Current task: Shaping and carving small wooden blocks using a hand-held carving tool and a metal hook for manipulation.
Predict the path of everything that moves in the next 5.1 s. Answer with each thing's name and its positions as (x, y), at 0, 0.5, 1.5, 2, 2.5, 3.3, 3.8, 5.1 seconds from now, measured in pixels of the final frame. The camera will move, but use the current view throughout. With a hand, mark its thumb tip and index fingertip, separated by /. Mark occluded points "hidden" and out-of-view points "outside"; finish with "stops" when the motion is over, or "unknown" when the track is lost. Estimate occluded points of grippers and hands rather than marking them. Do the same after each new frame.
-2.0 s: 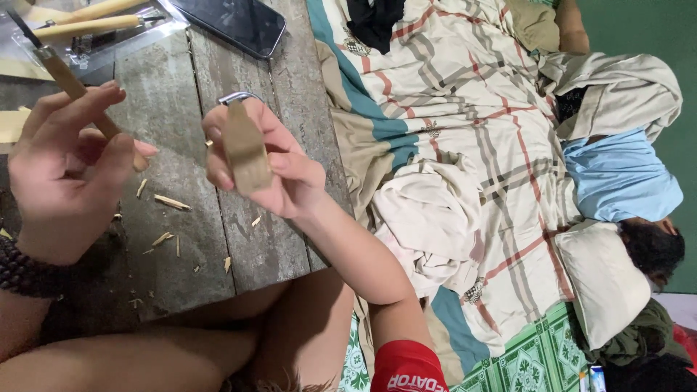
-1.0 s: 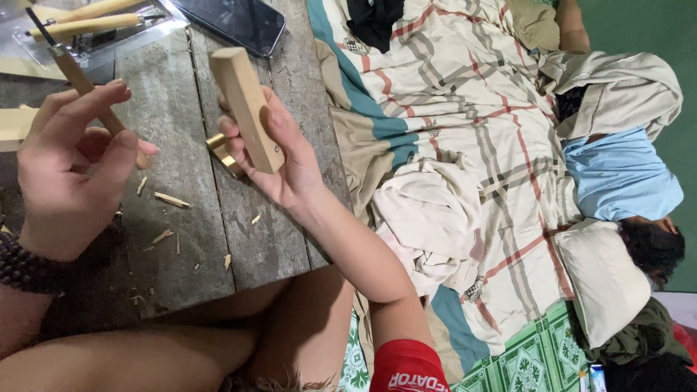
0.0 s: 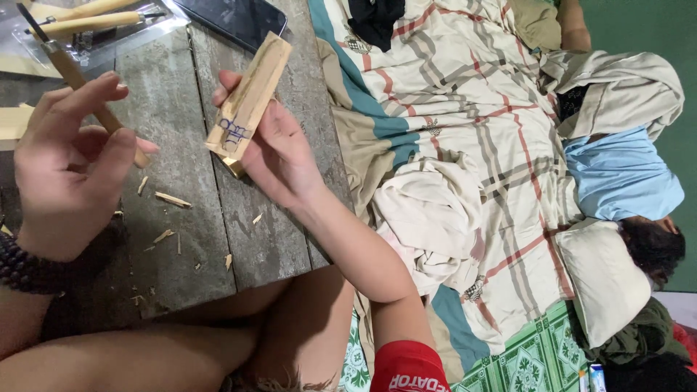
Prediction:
wooden-handled carving chisel: (80, 84) (79, 85) (84, 87) (84, 88) (97, 87) (54, 127) (89, 127) (150, 163)
small carved wooden block with ink mark: (248, 98) (244, 108) (245, 101) (243, 93) (230, 100) (174, 130) (178, 139) (178, 139)
brass padlock: (233, 163) (233, 163) (233, 163) (233, 163) (233, 163) (233, 163) (189, 112) (174, 79)
left hand: (130, 135)/(113, 79) (132, 135)/(115, 81) (133, 142)/(106, 79) (131, 142)/(110, 80) (119, 149)/(116, 85) (103, 135)/(112, 107) (137, 133)/(121, 124) (197, 168)/(167, 162)
right hand: (262, 116)/(225, 79) (257, 129)/(215, 93) (257, 116)/(220, 86) (261, 112)/(237, 85) (236, 121)/(227, 89) (191, 142)/(183, 105) (225, 164)/(231, 107) (233, 143)/(216, 96)

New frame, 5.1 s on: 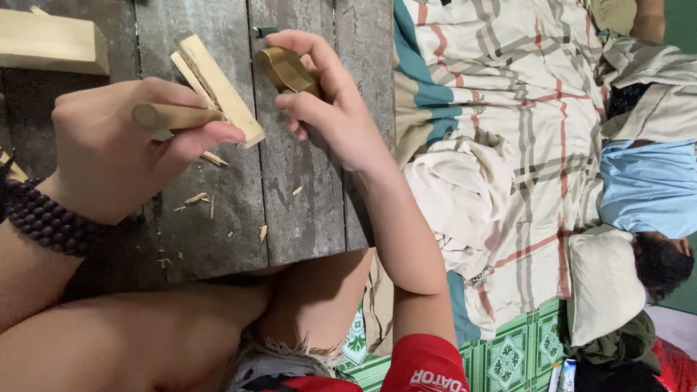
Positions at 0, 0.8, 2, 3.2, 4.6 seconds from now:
wooden-handled carving chisel: (180, 117) (186, 95) (211, 116) (202, 116) hidden
brass padlock: (286, 69) (252, 81) (277, 77) (334, 93) hidden
left hand: (235, 132)/(201, 119) (229, 119)/(214, 97) (242, 130)/(219, 112) (239, 131)/(215, 116) (204, 127)/(174, 157)
right hand: (282, 106)/(272, 40) (252, 126)/(233, 51) (253, 96)/(249, 47) (332, 66)/(316, 34) (191, 72)/(150, 40)

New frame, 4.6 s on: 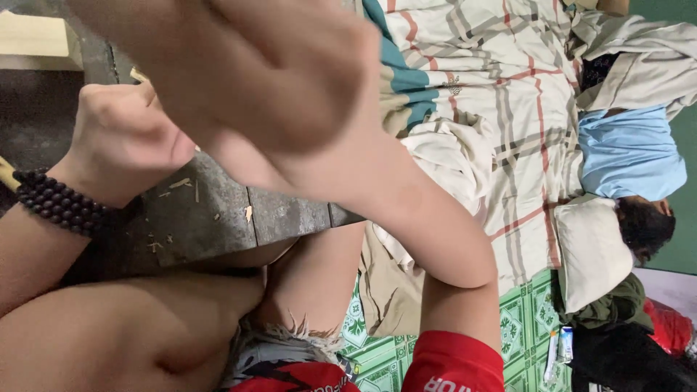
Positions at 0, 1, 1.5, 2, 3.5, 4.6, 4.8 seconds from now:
wooden-handled carving chisel: hidden (124, 78) (188, 145) (128, 112) outside outside outside
small carved wooden block with ink mark: (139, 76) (139, 76) (199, 90) (197, 85) (184, 89) (190, 103) (188, 102)
left hand: (182, 112)/(155, 143) (167, 93)/(168, 77) (184, 124)/(189, 117) (173, 88)/(169, 76) (116, 37)/(88, 15) stops
right hand: (151, 30)/outside (247, 71)/(231, 42) (240, 103)/(230, 64) (225, 115)/(228, 100) (250, 95)/(236, 95) (250, 97)/(235, 99) (246, 101)/(235, 98)

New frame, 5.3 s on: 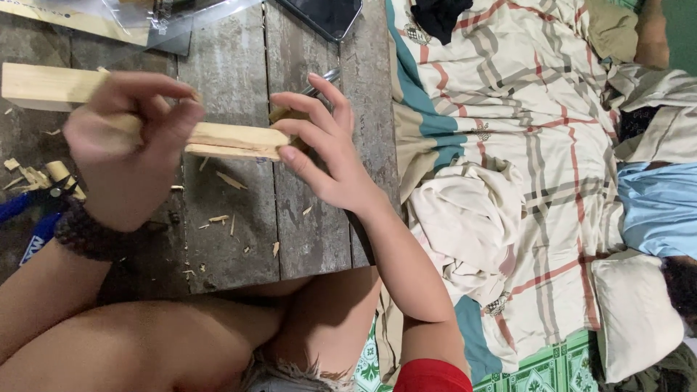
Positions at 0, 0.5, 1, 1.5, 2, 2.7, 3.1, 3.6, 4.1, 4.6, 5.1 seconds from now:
wooden-handled carving chisel: (122, 126) (218, 139) (219, 140) (219, 139) (220, 139) (197, 128) (202, 129) (196, 125) (194, 121) (193, 123) (186, 126)
small carved wooden block with ink mark: (234, 140) (236, 153) (237, 152) (240, 150) (241, 151) (246, 180) (246, 181) (246, 181) (240, 176) (239, 143) (251, 135)
brass padlock: (292, 109) (292, 109) (292, 109) (292, 109) (292, 109) (292, 109) (292, 109) (289, 103) (319, 114) stops
left hand: (205, 112)/(188, 95) (211, 133)/(218, 125) (216, 137)/(218, 126) (217, 135)/(221, 126) (215, 136)/(223, 129) (205, 127)/(215, 111) (208, 128)/(217, 113) (206, 124)/(211, 111) (209, 123)/(210, 110) (210, 123)/(209, 114) (213, 122)/(209, 116)
right hand: (279, 154)/(271, 140) (274, 159)/(264, 134) (274, 155)/(265, 131) (278, 151)/(271, 135) (279, 153)/(275, 143) (289, 187)/(294, 179) (282, 146)/(273, 134) (270, 133)/(266, 124) (263, 174)/(274, 157) (266, 144)/(266, 130) (269, 151)/(276, 137)

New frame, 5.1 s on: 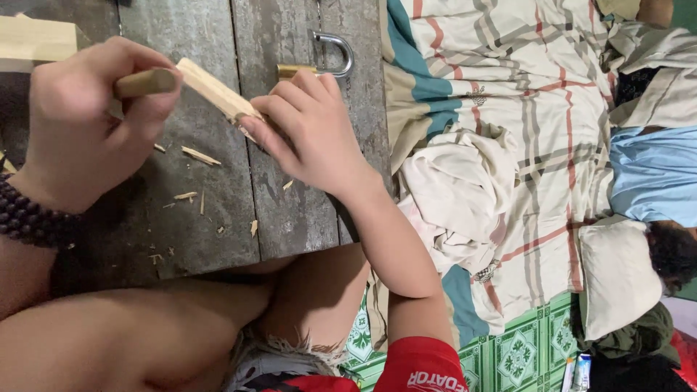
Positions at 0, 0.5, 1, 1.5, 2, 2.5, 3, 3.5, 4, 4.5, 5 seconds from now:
wooden-handled carving chisel: (136, 85) (51, 72) (88, 119) (118, 102) (161, 119) (160, 110) (166, 114) (200, 113) (205, 106) (214, 107) (217, 107)
small carved wooden block with ink mark: (221, 98) (223, 108) (214, 98) (203, 114) stops
brass padlock: (305, 74) (305, 74) (305, 74) (305, 74) (301, 83) (304, 53) (321, 72) (330, 97) (312, 88) (316, 32) (295, 21)
left hand: (171, 80)/(165, 73) (120, 56)/(134, 67) (187, 113)/(161, 82) (188, 134)/(185, 109) (214, 145)/(203, 127) (211, 136)/(204, 118) (215, 138)/(206, 123) (229, 149)/(214, 134) (221, 145)/(197, 146) (225, 140)/(206, 139) (221, 136)/(214, 132)
right hand: (242, 119)/(251, 102) (229, 149)/(231, 86) (213, 162)/(211, 81) (249, 164)/(212, 99) (264, 100)/(316, 57) (304, 76)/(296, 35) (343, 101)/(321, 27) (277, 98)/(281, 70) (205, 53)/(167, 23) (238, 64)/(203, 25) (229, 81)/(195, 29)

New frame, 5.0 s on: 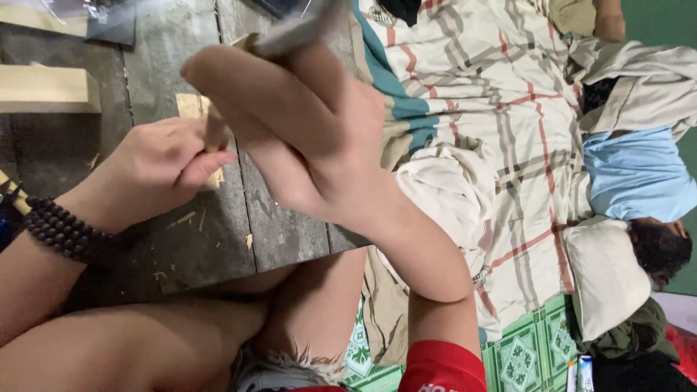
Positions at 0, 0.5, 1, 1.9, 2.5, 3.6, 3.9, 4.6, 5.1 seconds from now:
wooden-handled carving chisel: (216, 133) (214, 132) (213, 131) (177, 160) (228, 200) (179, 150) (201, 163) (223, 188) (141, 138)
small carved wooden block with ink mark: (200, 136) (200, 136) (200, 136) (214, 144) (236, 168) stops
brass padlock: (267, 52) (258, 56) (257, 57) (250, 89) (236, 105) (233, 90) (239, 91) (245, 86) (257, 86)
left hand: (220, 157)/(214, 155) (223, 156)/(215, 159) (225, 157)/(207, 163) (212, 173)/(211, 166) (218, 195)/(217, 172) (200, 175)/(194, 171) (213, 178)/(201, 175) (216, 179)/(217, 172) (188, 156)/(183, 140)
right hand: (223, 103)/(195, 65) (229, 95)/(212, 58) (234, 104)/(211, 68) (241, 80)/(229, 62) (224, 97)/(213, 78) (210, 106)/(203, 84) (211, 104)/(206, 83) (218, 101)/(216, 80) (230, 96)/(229, 78)

